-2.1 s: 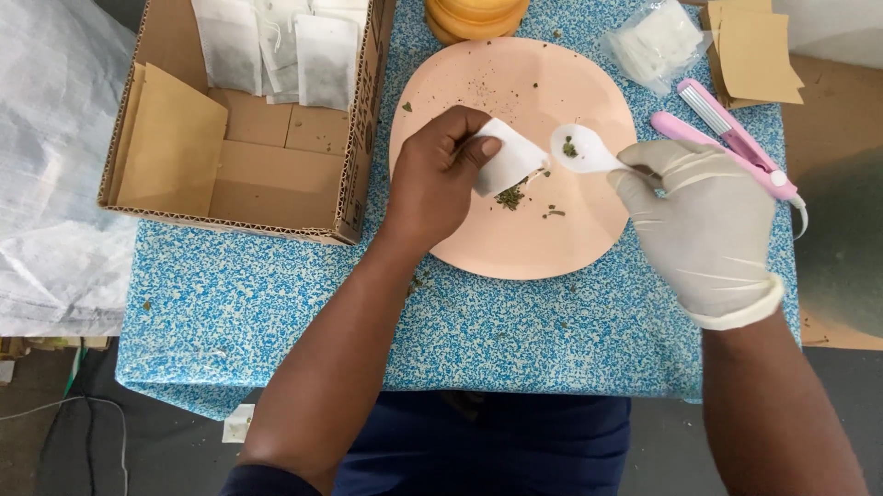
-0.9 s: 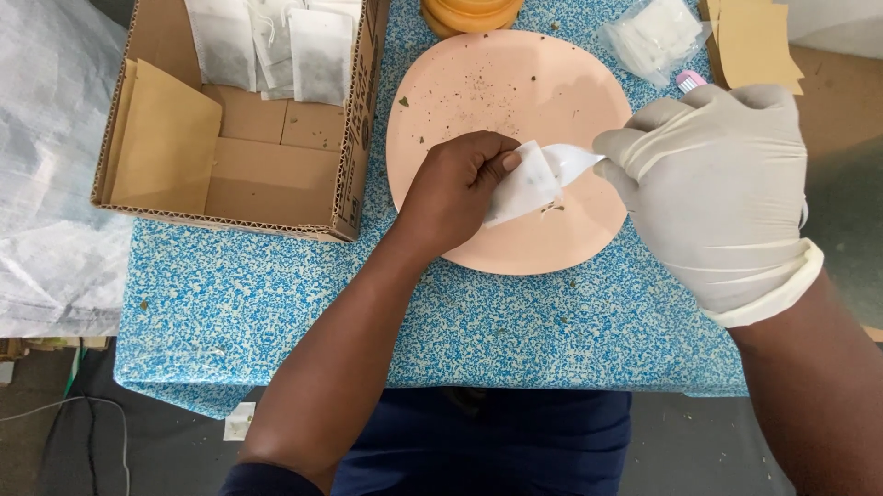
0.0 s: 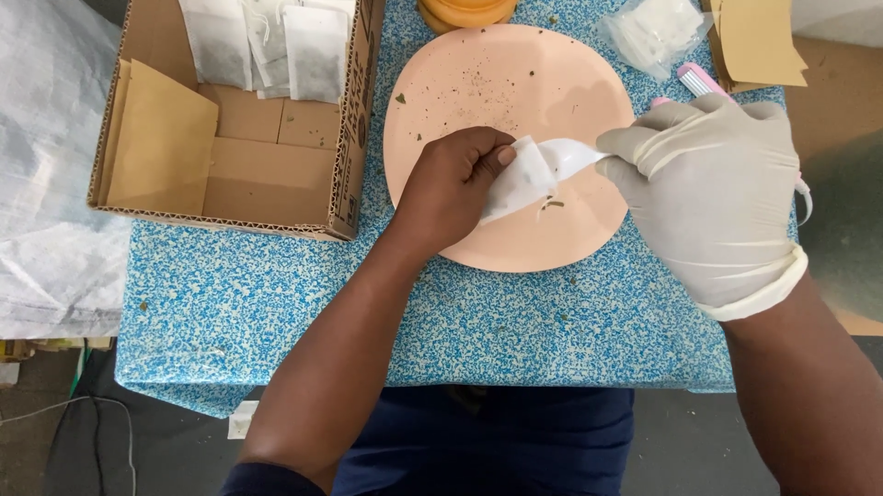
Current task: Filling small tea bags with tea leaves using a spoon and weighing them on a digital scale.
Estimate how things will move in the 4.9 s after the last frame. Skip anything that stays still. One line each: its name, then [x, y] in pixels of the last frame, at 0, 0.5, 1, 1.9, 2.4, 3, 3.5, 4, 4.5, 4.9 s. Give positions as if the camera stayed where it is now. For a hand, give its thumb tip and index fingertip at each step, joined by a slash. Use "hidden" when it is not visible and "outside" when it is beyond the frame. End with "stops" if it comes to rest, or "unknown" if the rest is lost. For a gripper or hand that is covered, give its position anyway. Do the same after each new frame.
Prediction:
white drawstring tea bag: [519, 180] [514, 166] [488, 123] [558, 155] [541, 144] stops
white plastic spoon: [585, 156] [593, 141] [532, 183] [546, 187] [554, 189] stops
left hand: [508, 150]/[521, 157] [492, 135]/[504, 137] [445, 100]/[459, 94] [530, 151]/[539, 144] [528, 151]/[523, 141] stops
right hand: [619, 144]/[614, 158] [617, 145]/[616, 135] [546, 172]/[552, 161] [583, 162]/[589, 149] [722, 213]/[716, 189] [675, 224]/[724, 182] [676, 224]/[722, 189] [671, 225]/[714, 193] stops

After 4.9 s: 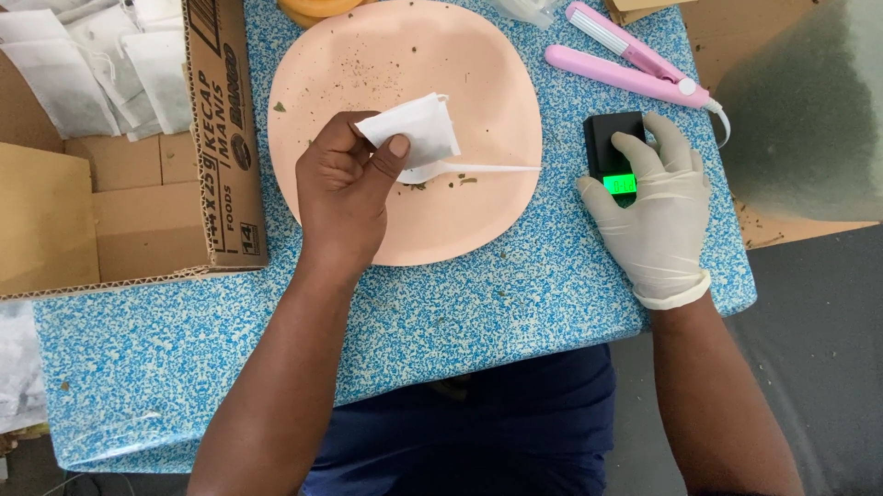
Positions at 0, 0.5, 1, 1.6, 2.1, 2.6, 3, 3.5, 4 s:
white drawstring tea bag: [413, 132] [414, 131] [414, 134] [422, 137] [444, 156] [561, 125] [654, 122] [628, 128] [625, 132]
left hand: [403, 141]/[395, 125] [403, 140]/[395, 125] [405, 142]/[397, 125] [410, 145]/[402, 128] [432, 164]/[429, 151] [427, 150]/[417, 126] [414, 144]/[409, 128] stops
right hand: [583, 181]/[616, 136] [678, 188]/[646, 171] [673, 193]/[638, 177] [683, 171]/[675, 145] [485, 179]/[485, 141] [572, 160]/[592, 110] [670, 151]/[701, 106] [646, 149]/[674, 106] [694, 129]/[697, 104]

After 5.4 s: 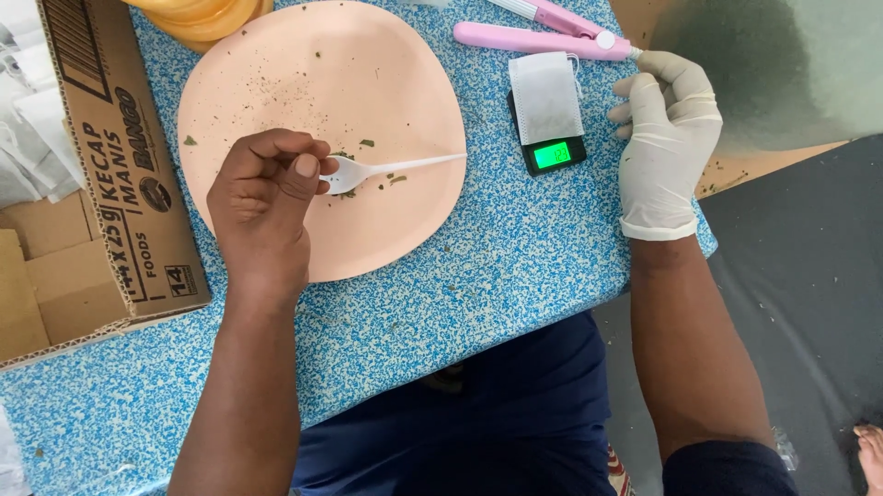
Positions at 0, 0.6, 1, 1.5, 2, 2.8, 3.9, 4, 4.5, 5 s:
white drawstring tea bag: [545, 98] [545, 98] [545, 98] [545, 98] [544, 97] [514, 91] [325, 147] stops
left hand: [312, 154]/[306, 141] [311, 155]/[305, 142] [311, 156]/[306, 142] [310, 154]/[304, 142] [309, 154]/[303, 140] [343, 176]/[331, 149] [319, 163]/[307, 140] [315, 163]/[300, 135] stops
right hand: [645, 81]/[636, 61] [642, 80]/[633, 62] [641, 82]/[632, 60] [588, 95]/[592, 65] [576, 95]/[585, 66] [547, 111]/[574, 74] [579, 118]/[546, 107] [578, 118]/[548, 108] [573, 109]/[546, 106] [580, 116]/[545, 110]

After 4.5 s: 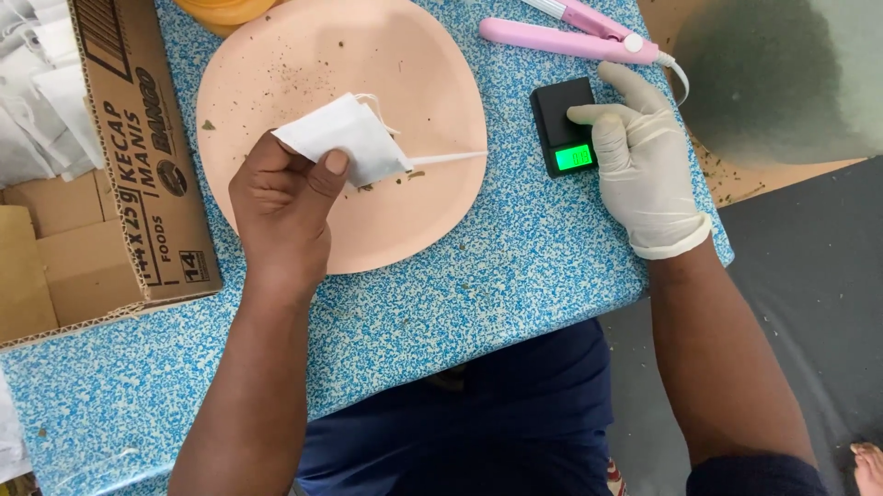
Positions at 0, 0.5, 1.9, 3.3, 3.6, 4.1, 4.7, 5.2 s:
white drawstring tea bag: [346, 139] [346, 139] [355, 144] [388, 161] [385, 160] [414, 181] [573, 97] [576, 99]
left hand: [343, 154]/[327, 122] [342, 155]/[326, 123] [350, 161]/[338, 139] [382, 175]/[379, 161] [375, 172]/[372, 149] [405, 192]/[403, 168] [381, 177]/[382, 159] [381, 177]/[381, 157]
right hand: [602, 111]/[573, 108] [609, 119]/[572, 112] [683, 113]/[616, 145] [425, 187]/[408, 173] [449, 230]/[426, 219] [447, 175]/[452, 116] [596, 85]/[617, 33] [598, 83]/[606, 49]

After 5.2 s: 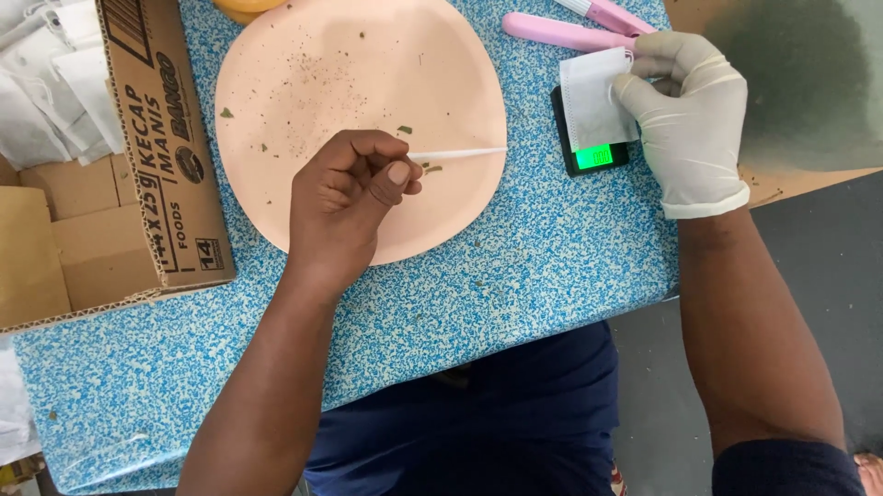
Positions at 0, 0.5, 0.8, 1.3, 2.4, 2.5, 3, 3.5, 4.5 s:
white drawstring tea bag: [599, 98] [598, 102] [598, 102] [598, 102] [598, 102] [598, 102] [598, 102] [598, 102] [568, 62]
left hand: [403, 171]/[404, 151] [399, 168]/[400, 148] [398, 167]/[395, 147] [396, 166]/[394, 146] [393, 163]/[391, 145] [396, 163]/[391, 146] [393, 164]/[391, 147] [394, 164]/[392, 146] [328, 140]/[297, 89]
right hand: [622, 82]/[633, 47] [660, 61]/[655, 43] [666, 61]/[659, 44] [668, 62]/[660, 43] [669, 64]/[660, 43] [668, 64]/[660, 43] [660, 68]/[657, 45] [645, 73]/[643, 48] [621, 44]/outside

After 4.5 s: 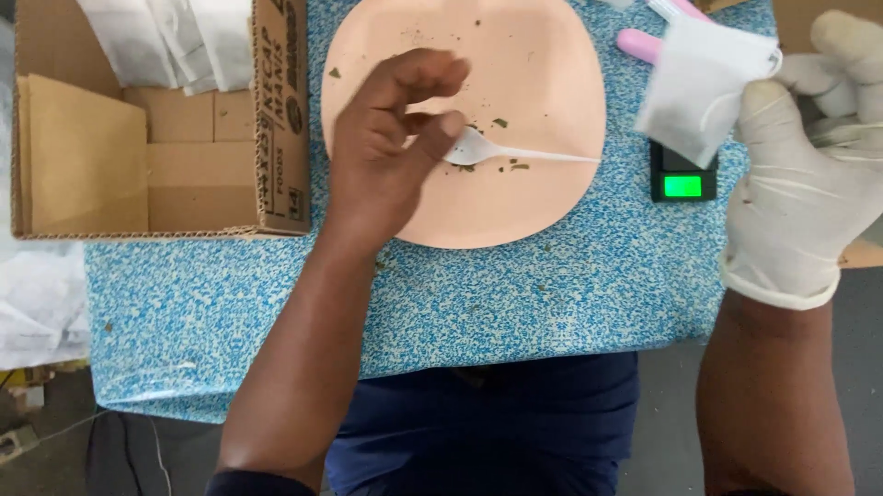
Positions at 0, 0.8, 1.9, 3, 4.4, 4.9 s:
white drawstring tea bag: [701, 90] [397, 68] [413, 81] [447, 128] [460, 135] [458, 131]
white plastic spoon: [513, 152] [496, 153] [533, 114] [508, 130] [544, 139] [505, 144]
left hand: [461, 117]/[447, 62] [388, 72]/[375, 30] [385, 77]/[384, 97] [426, 121]/[408, 135] [439, 127]/[423, 141] [436, 124]/[418, 141]
right hand: [756, 83]/[827, 33] [507, 158]/[504, 140] [622, 67]/[637, 107] [607, 98]/[590, 109] [639, 115]/[620, 113] [525, 138]/[517, 135]

